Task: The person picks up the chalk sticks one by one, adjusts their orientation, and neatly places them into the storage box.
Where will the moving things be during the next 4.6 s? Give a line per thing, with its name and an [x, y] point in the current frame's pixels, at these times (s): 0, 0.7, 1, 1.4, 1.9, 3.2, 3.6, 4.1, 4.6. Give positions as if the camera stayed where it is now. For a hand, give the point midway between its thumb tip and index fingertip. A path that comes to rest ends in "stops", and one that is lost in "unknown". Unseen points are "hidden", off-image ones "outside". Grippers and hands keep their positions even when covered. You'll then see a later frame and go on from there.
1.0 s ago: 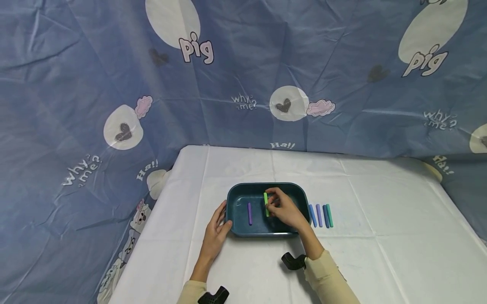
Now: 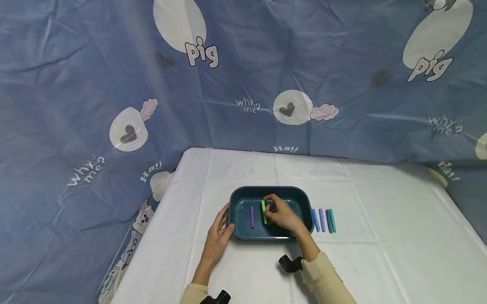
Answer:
right hand: [259, 207] [254, 209] [253, 210] [253, 209] [253, 208] [268, 200] [275, 198] [286, 195] [293, 195]

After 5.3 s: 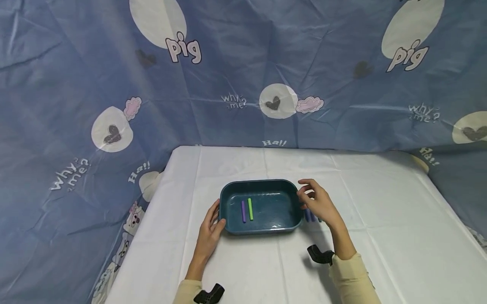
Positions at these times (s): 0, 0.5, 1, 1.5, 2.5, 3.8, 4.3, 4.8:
right hand: [292, 187] [302, 188] [310, 192] [313, 196] [317, 204] [319, 201] [319, 198] [316, 195]

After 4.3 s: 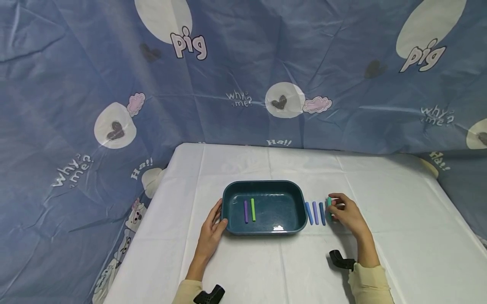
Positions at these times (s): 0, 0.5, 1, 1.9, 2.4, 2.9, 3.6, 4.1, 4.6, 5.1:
teal chalk stick: [330, 209] [326, 205] [321, 201] [308, 200] [304, 199] [300, 197] [293, 197] [287, 197] [282, 198] [277, 200]
right hand: [324, 200] [320, 197] [314, 195] [303, 193] [299, 191] [293, 190] [285, 189] [281, 189] [276, 190] [270, 192]

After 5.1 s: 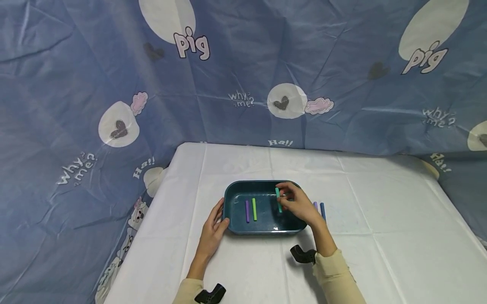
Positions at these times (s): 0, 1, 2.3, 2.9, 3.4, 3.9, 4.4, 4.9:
teal chalk stick: [279, 200] [269, 202] [263, 209] stops
right hand: [272, 193] [262, 195] [255, 202] [255, 201] [258, 201] [265, 198] [270, 195] [277, 193]

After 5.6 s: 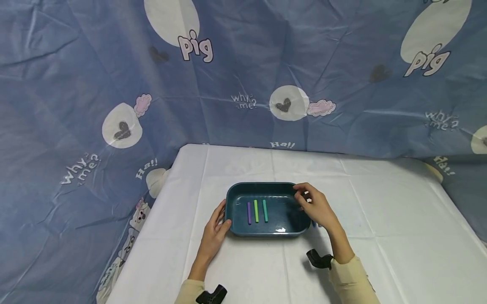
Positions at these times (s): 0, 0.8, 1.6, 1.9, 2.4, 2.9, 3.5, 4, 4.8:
dark blue chalk stick: [326, 216] [326, 216] [326, 216] [326, 216] [325, 216] [324, 215] [325, 214] [323, 211] [319, 206]
right hand: [289, 191] [308, 192] [324, 206] [322, 208] [320, 209] [319, 209] [319, 206] [318, 204] [313, 200]

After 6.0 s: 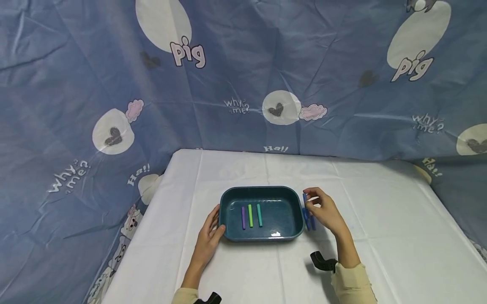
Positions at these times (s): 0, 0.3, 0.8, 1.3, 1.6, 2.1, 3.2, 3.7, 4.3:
dark blue chalk stick: [307, 205] [304, 205] [300, 204] [298, 203] [295, 203] [290, 203] [280, 204] [275, 205] [270, 209]
right hand: [300, 197] [298, 197] [294, 196] [291, 195] [289, 195] [283, 196] [274, 197] [269, 199] [263, 203]

